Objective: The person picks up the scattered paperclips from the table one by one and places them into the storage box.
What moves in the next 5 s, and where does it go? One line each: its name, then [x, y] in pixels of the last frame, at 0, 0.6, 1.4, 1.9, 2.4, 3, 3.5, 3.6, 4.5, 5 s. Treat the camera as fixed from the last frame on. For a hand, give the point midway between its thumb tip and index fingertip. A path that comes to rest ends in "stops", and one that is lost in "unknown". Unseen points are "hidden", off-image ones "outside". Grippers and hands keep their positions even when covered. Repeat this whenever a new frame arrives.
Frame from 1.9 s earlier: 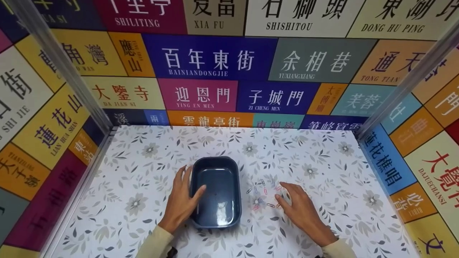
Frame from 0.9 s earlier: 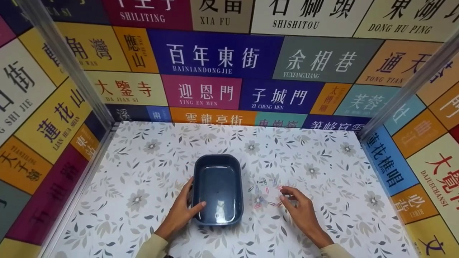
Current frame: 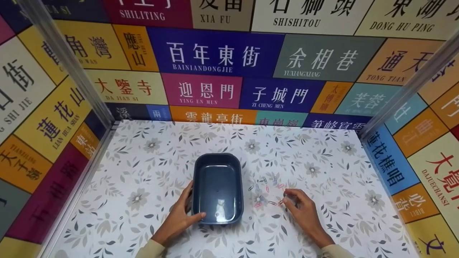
small paperclip: [280, 201] [280, 201] [280, 201] [280, 201] [284, 201] [283, 201] [277, 199] [275, 198] [257, 201] [249, 200]
right hand: [287, 192] [287, 197] [288, 198] [289, 200] [288, 200] [288, 201] [282, 197] [280, 197] [261, 199] [254, 197]

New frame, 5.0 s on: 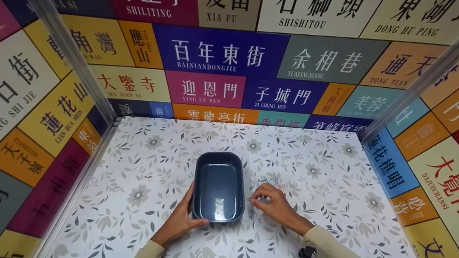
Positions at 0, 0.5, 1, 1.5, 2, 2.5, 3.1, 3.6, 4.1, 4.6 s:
small paperclip: [250, 199] [241, 198] [233, 199] [223, 199] [216, 200] hidden hidden hidden hidden hidden
right hand: [256, 197] [245, 195] [238, 197] [228, 197] [220, 197] [212, 201] [210, 204] [208, 206] [211, 198] [219, 193]

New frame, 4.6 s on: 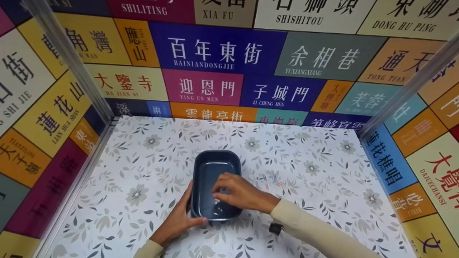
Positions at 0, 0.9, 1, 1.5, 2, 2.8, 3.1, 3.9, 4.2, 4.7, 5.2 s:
right hand: [217, 191] [242, 184] [244, 183] [255, 185] [266, 188] [274, 189] [276, 190] [276, 197] stops

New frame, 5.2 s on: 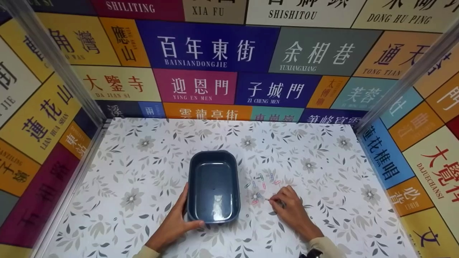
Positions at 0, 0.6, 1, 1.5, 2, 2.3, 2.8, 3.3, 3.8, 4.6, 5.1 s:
red paperclip: [269, 200] [269, 200] [269, 197] [264, 197] [257, 197] [253, 196] [246, 194] [241, 193] [235, 193] [229, 193] [223, 193]
right hand: [273, 197] [274, 197] [274, 195] [269, 195] [262, 195] [258, 193] [250, 191] [246, 190] [240, 190] [234, 189] [228, 189]

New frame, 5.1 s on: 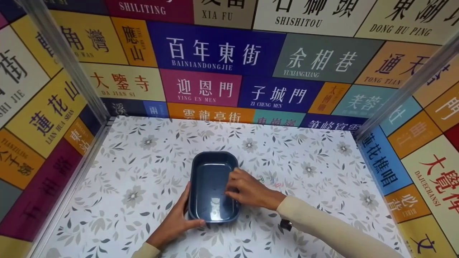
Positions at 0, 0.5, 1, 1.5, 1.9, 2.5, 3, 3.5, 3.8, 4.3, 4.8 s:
red paperclip: [224, 193] [221, 193] [215, 194] [208, 192] [203, 192] hidden hidden hidden hidden hidden hidden
right hand: [230, 190] [227, 189] [220, 191] [214, 189] [209, 190] [206, 190] [204, 191] [204, 190] [204, 190] [209, 188] [216, 182]

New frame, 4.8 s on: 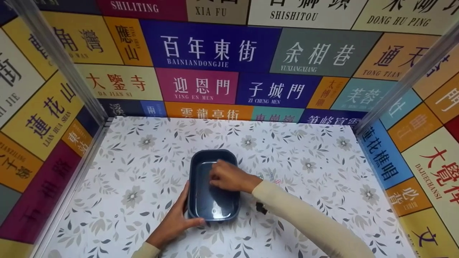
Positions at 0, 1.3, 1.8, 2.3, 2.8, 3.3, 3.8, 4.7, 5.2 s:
right hand: [215, 180] [238, 165] [252, 166] [262, 168] [270, 170] [274, 172] [279, 175] [283, 178] [283, 178]

